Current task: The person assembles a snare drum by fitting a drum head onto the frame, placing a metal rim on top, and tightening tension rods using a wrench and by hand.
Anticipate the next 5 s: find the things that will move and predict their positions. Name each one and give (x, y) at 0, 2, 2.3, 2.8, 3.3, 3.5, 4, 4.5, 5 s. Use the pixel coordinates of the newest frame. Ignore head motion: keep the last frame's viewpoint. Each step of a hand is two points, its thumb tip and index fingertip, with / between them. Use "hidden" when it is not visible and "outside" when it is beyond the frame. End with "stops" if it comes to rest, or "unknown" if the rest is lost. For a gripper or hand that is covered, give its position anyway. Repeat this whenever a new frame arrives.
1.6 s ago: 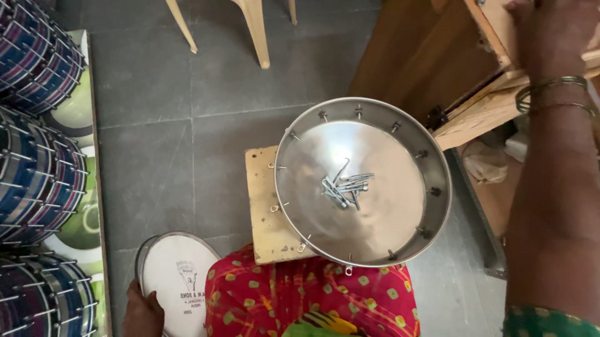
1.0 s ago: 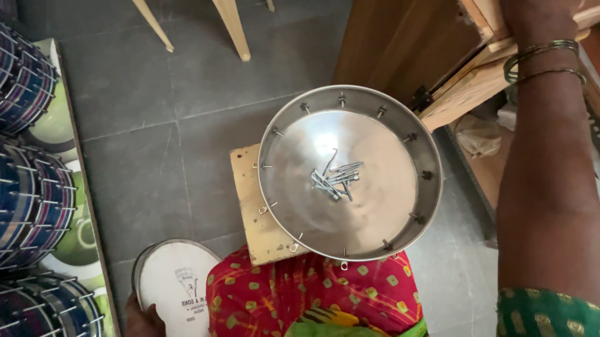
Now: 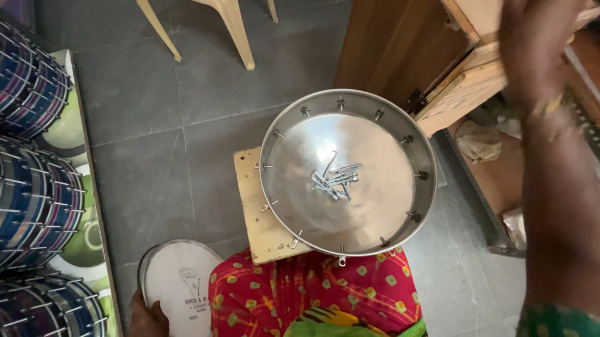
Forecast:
open steel drum shell: (348, 173) (348, 173) (348, 173) (356, 159) (354, 170) (363, 179) (395, 197) (408, 224) (408, 224)
white drum head: (184, 288) (186, 295) (183, 293) (176, 283) (128, 288) (90, 284) (121, 206) (325, 155) (328, 164)
left hand: (158, 301)/(136, 288) (157, 300)/(131, 293) (149, 293)/(140, 300) (143, 283)/(135, 294) (65, 333)/outside outside outside (214, 166)/(220, 155) (238, 160)/(235, 150)
right hand: (472, 19)/(491, 13) (439, 36)/(436, 30) (406, 152)/(409, 130) (418, 169)/(424, 155) (414, 169)/(434, 143) (380, 165)/(382, 143) (318, 163)/(287, 154) (438, 167)/(419, 159) (426, 178)/(413, 156)

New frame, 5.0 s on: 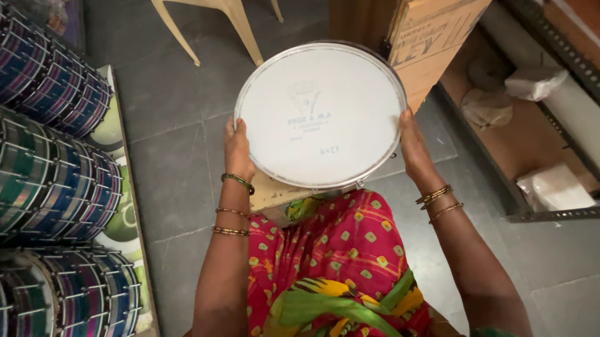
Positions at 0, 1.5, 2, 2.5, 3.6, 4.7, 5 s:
open steel drum shell: (337, 190) (396, 98) (452, 147) (512, 219) (547, 195) (566, 118) (566, 118)
white drum head: (319, 115) (319, 120) (378, 143) (474, 170) (575, 156) (585, 94) (585, 94)
left hand: (241, 120)/(240, 116) (233, 153)/(231, 144) (276, 159)/(258, 148) (368, 162)/(350, 142) (432, 11)/outside (432, 14)/outside (435, 7)/outside
right hand: (408, 111)/(401, 100) (378, 129)/(395, 107) (419, 189)/(434, 174) (474, 244)/(482, 238) (528, 201)/(532, 216) (505, 149)/(504, 140) outside

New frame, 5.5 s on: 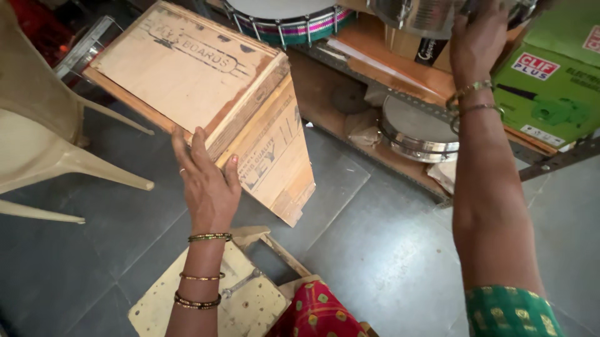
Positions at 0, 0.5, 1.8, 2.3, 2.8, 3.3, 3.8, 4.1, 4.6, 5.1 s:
steel drum with portrait-printed head: (441, 13) (436, 7) (420, 40) (402, 164) (358, 216) (232, 269) (175, 317) outside (195, 304) (201, 306)
steel wrench: (241, 284) (241, 284) (241, 284) (241, 284) (241, 284) hidden hidden hidden (280, 233) (281, 240)
left hand: (234, 157)/(194, 128) (228, 156)/(187, 129) (338, 75)/(352, 84) (306, 225)/(346, 235) (286, 318)/(339, 317) outside/(271, 335) outside outside outside outside
right hand: (462, 18)/(480, 3) outside (472, 73)/(480, 70) (412, 261)/(413, 246) outside/(347, 320) outside outside outside (284, 228)/(277, 220) (296, 226)/(295, 224)

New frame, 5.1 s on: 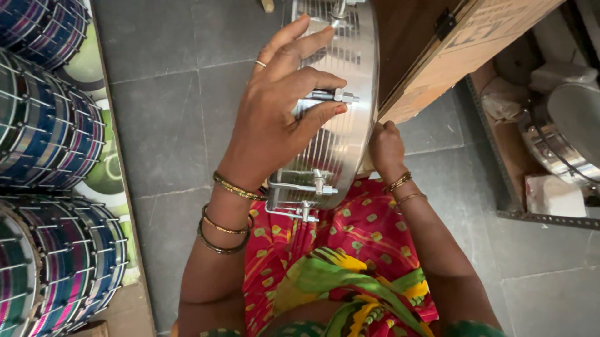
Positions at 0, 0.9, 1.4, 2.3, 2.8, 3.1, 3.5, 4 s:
steel drum with portrait-printed head: (328, 108) (300, 102) (319, 104) (327, 106) (328, 108) (328, 111) (329, 112) (333, 107)
steel wrench: (388, 123) (420, 124) (430, 129) (511, 92) (454, 99) (427, 83) (395, 75) (397, 125)
left hand: (345, 112)/(338, 88) (283, 36)/outside (319, 10)/(291, 7) (335, 15)/(314, 5) (348, 37)/(327, 2) (357, 46)/(340, 14) (339, 51)/(337, 12) (331, 43)/(329, 1)
right hand: (374, 134)/(375, 132) (436, 110)/(436, 113) (442, 114)/(428, 122) (533, 105)/(545, 109) (482, 74)/(485, 97) (417, 61)/(443, 66) (367, 21)/(381, 28) (378, 141)/(381, 129)

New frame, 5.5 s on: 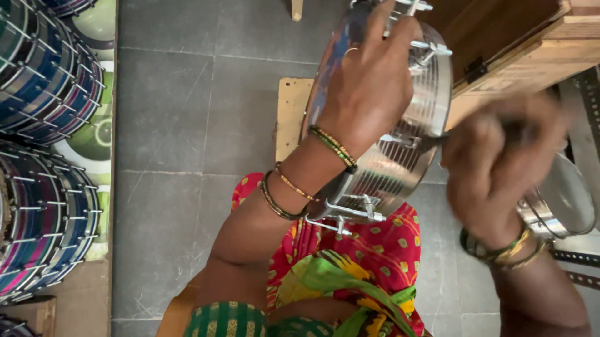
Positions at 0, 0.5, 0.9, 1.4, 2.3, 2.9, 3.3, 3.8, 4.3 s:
steel drum with portrait-printed head: (384, 120) (379, 113) (381, 116) (376, 112) (377, 113) (374, 117) (371, 114) (370, 120) (363, 115)
steel wrench: (445, 140) (486, 136) (447, 105) (479, 134) (408, 157) (440, 94) (406, 162) (427, 103) (435, 160)
left hand: (396, 65)/(409, 26) (382, 44)/(391, 9) (392, 55)/(401, 23) (378, 39)/(391, 7) (380, 39)/(390, 2) (377, 49)/(390, 14) (369, 40)/(378, 3) (369, 52)/(384, 14) (353, 43)/(363, 4)
right hand: (474, 115)/(476, 116) (535, 149)/(507, 154) (477, 58)/(477, 53) (563, 149)/(522, 154) (397, 201)/(397, 206) (464, 36)/(466, 32) (393, 218)/(396, 214) (448, 43)/(445, 39) (437, 218)/(431, 194)

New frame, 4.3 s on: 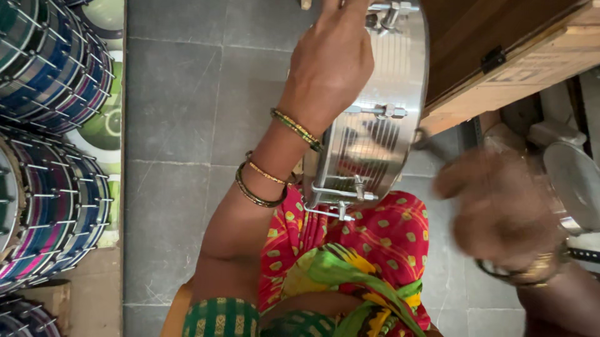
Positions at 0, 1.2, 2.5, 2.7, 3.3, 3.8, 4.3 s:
steel wrench: (439, 152) (476, 88) hidden hidden hidden hidden hidden
left hand: (358, 34)/outside (368, 43)/(383, 0) (355, 32)/outside (358, 30)/outside (369, 32)/(369, 9) (366, 32)/(370, 1) (363, 35)/outside
right hand: (439, 210)/(434, 186) (522, 63)/(516, 65) (379, 149)/(382, 140) (376, 158)/(378, 147) (414, 121)/(413, 96) stops

